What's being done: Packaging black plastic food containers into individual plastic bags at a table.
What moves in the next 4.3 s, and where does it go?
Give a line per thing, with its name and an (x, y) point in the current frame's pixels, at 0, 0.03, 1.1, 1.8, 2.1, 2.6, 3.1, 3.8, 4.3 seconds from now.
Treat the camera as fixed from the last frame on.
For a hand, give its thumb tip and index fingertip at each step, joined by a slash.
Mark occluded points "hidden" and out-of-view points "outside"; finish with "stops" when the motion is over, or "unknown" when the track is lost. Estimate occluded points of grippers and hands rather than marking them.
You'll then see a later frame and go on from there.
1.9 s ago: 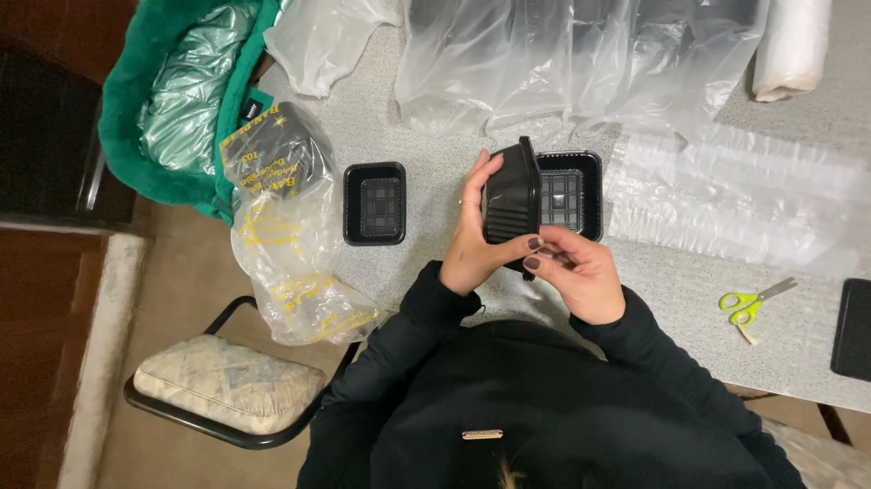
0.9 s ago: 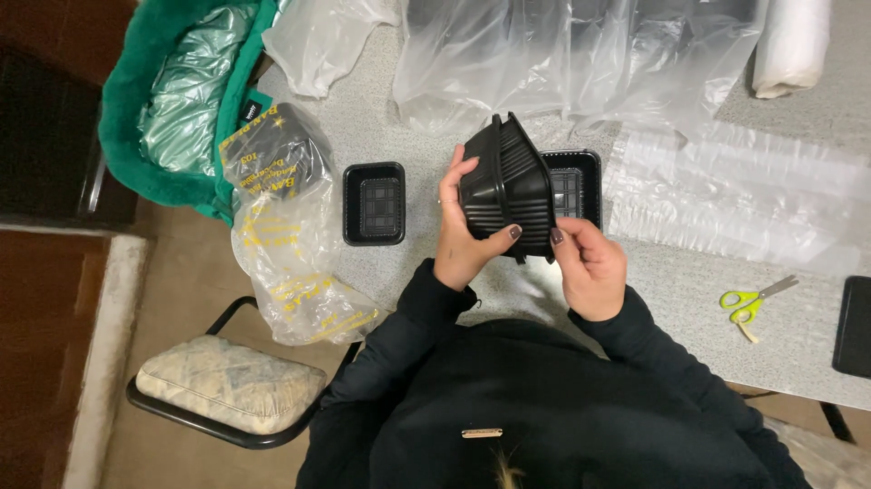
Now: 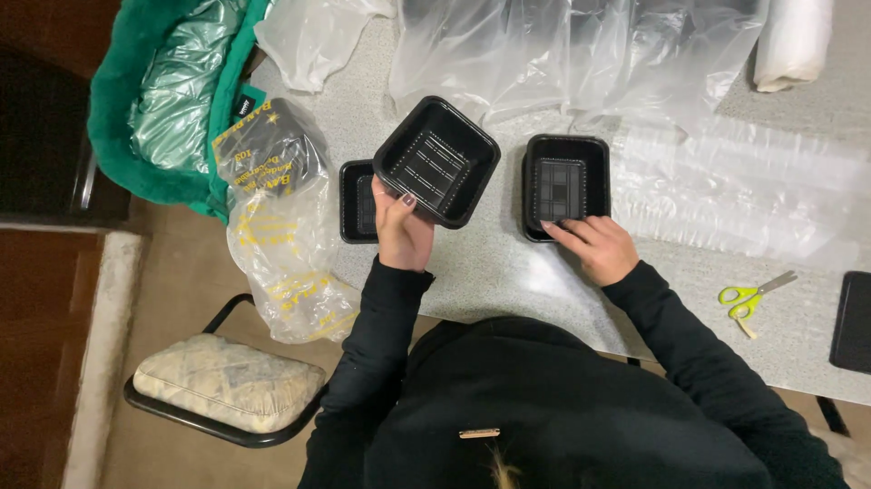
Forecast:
stack of black plastic trays: (437, 160) (436, 160) (501, 168) (494, 178) (496, 177) (501, 178) (480, 181) (444, 183) (470, 187)
black plastic tray: hidden hidden hidden hidden hidden hidden (519, 182) (569, 185) (561, 196)
left hand: (409, 198)/(393, 154) (409, 198)/(393, 154) (511, 226)/(449, 143) (532, 224)/(452, 142) (533, 227)/(453, 142) (537, 227)/(455, 143) (510, 214)/(443, 145) (441, 198)/(414, 158) (484, 211)/(436, 154)
right hand: (576, 242)/(547, 223) (576, 242)/(546, 224) (538, 237)/(534, 218) (537, 245)/(529, 233) (537, 238)/(530, 227) (541, 234)/(535, 228) (518, 281)/(525, 227) (552, 241)/(548, 231) (537, 241)/(546, 222)

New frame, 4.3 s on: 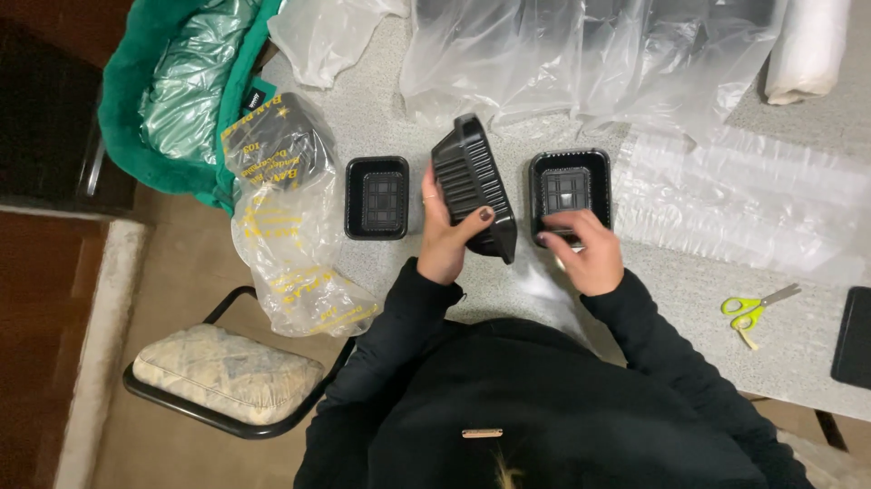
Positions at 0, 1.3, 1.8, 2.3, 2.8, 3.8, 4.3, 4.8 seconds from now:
stack of black plastic trays: (474, 187) (483, 188) (452, 190) (457, 197) (516, 184) (560, 191) (561, 198) (561, 198)
stack of black plastic trays: (377, 198) (377, 198) (377, 198) (377, 198) (377, 198) (377, 198) (447, 189) (501, 192)
black plastic tray: hidden (528, 176) (606, 155) (572, 197) (576, 195) hidden hidden hidden
left hand: (488, 213)/(441, 153) (512, 215)/(451, 145) (451, 208)/(422, 163) (444, 216)/(428, 170) (521, 227)/(469, 154) (379, 244)/(387, 235) (436, 220)/(465, 203) (491, 222)/(434, 164)
right hand: (540, 242)/(549, 224) (519, 279)/(533, 231) (588, 219)/(590, 213) (541, 246)/(543, 234) (533, 264)/(534, 247) (538, 247)/(542, 228) (517, 247)/(537, 192) (539, 239)/(534, 219)

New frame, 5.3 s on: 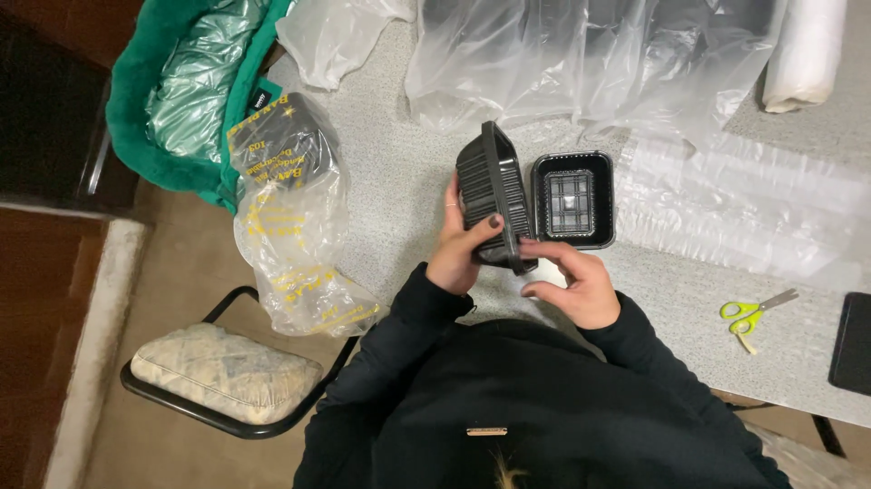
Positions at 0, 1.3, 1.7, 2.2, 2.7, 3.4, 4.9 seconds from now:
stack of black plastic trays: (491, 197) (506, 199) (499, 197) (489, 194) (467, 192) (487, 205) (515, 201)
black plastic tray: hidden hidden hidden (537, 190) (624, 172) (580, 199) (580, 199)
left hand: (494, 216)/(468, 168) (533, 239)/(463, 155) (523, 231)/(454, 153) (518, 227)/(451, 152) (480, 212)/(435, 160) (501, 221)/(453, 166) (540, 237)/(476, 159)
right hand: (526, 286)/(525, 255) (546, 248)/(544, 230) (524, 287)/(525, 252) (567, 263)/(560, 246) (588, 234)/(587, 222) (547, 246)/(553, 230) (547, 251)/(541, 245)

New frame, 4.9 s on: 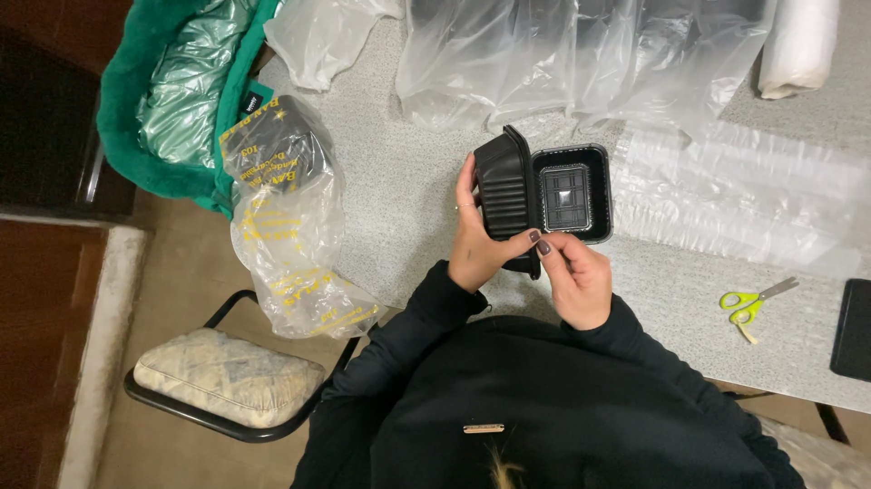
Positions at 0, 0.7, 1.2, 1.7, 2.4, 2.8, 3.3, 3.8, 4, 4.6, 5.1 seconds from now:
stack of black plastic trays: (508, 198) (509, 200) (496, 199) (483, 198) (456, 195) (465, 196) (470, 196) (483, 201) (489, 192) (500, 190) (512, 194)
black plastic tray: hidden hidden (544, 198) (532, 185) (578, 188) (573, 193) (570, 190) (577, 188) stops
left hand: (535, 233)/(468, 156) (535, 235)/(470, 158) (524, 232)/(462, 156) (508, 220)/(451, 155) (447, 208)/(426, 168) (454, 208)/(435, 168) (460, 212)/(441, 170) (489, 216)/(453, 160) (511, 221)/(450, 154) (529, 231)/(456, 154) (537, 236)/(466, 157)
right hand: (542, 247)/(536, 241) (545, 245)/(540, 242) (559, 239)/(554, 240) (518, 293)/(519, 244) (561, 247)/(558, 238) (539, 256)/(548, 225) (527, 229)/(582, 181) (530, 222)/(569, 172) (543, 232)/(533, 217) (537, 250)/(534, 249) (556, 231)/(544, 222)

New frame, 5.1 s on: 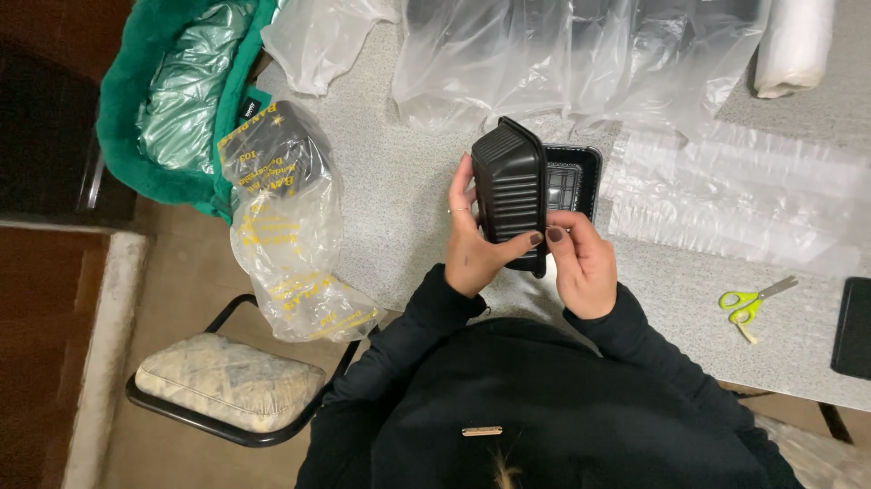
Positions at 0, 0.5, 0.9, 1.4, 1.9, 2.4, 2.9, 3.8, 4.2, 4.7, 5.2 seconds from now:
stack of black plastic trays: (510, 194) (517, 194) (526, 201) (506, 208) (473, 196) (449, 198) (508, 209) (559, 193) (542, 183) stops
black plastic tray: hidden hidden hidden (547, 199) (528, 191) (561, 189) (576, 172) hidden hidden hidden hidden
clear plastic bag with yellow print: (286, 228) (286, 228) (286, 228) (286, 228) (286, 228) (286, 228) (286, 228) (286, 228) (286, 228) (286, 228) (292, 212)
left hand: (535, 236)/(463, 158) (536, 240)/(468, 160) (531, 240)/(468, 161) (538, 250)/(472, 158) (492, 219)/(454, 163) (403, 216)/(438, 194) (458, 219)/(475, 187) (462, 225)/(460, 190) (450, 235)/(448, 200) (338, 292)/(262, 279) (351, 256)/(340, 255)
right hand: (554, 230)/(542, 222) (559, 221)/(547, 230) (562, 218)/(559, 218) (550, 239)/(547, 219) (544, 266)/(542, 254) (538, 234)/(532, 221) (575, 205)/(555, 198) (586, 196)/(613, 166) (540, 226)/(527, 191) (532, 207)/(528, 184) (440, 273)/(436, 261)

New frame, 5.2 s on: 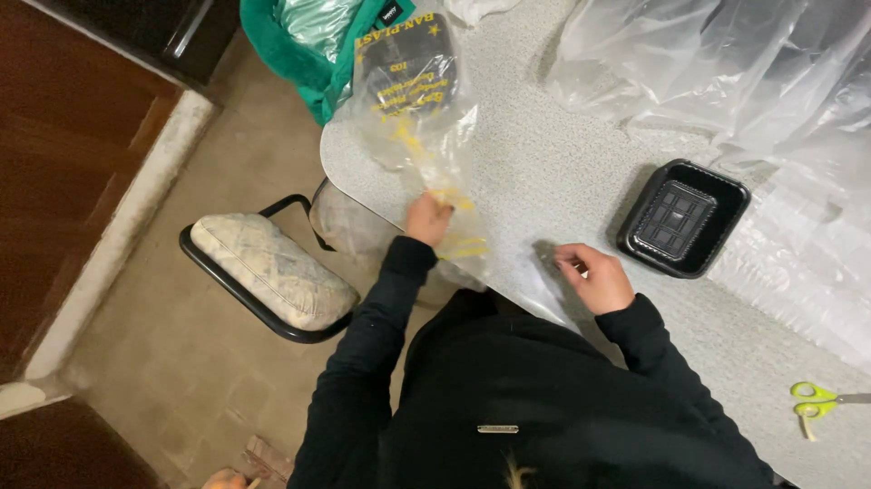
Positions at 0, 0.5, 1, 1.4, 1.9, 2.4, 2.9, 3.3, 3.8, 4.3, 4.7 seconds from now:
clear plastic bag with yellow print: (419, 143) (480, 141) (473, 128) (505, 156) (541, 173) (556, 177) (556, 186) (567, 189) (561, 198) (542, 180) (497, 177)
stack of black plastic trays: (407, 71) (407, 71) (407, 71) (407, 71) (407, 71) (455, 96) (463, 110) (466, 116) (468, 127) (481, 145) (520, 178)
left hand: (451, 209)/(439, 204) (503, 245)/(518, 169) (519, 197)/(532, 170) (591, 288)/(636, 265) (519, 152)/(537, 131) (411, 97)/(412, 80) (411, 93)/(412, 70) (437, 116)/(421, 69) (442, 107)/(445, 75) (419, 76)/(418, 40) (394, 58)/(404, 33)
right hand: (562, 262)/(561, 248) (532, 257)/(538, 211) (577, 254)/(554, 238) (532, 216)/(523, 204) (483, 177)/(470, 161) (549, 175)/(534, 157) (562, 195)/(548, 174) (527, 243)/(513, 219) (494, 206)/(479, 179) (485, 192)/(469, 160) (530, 236)/(531, 171)

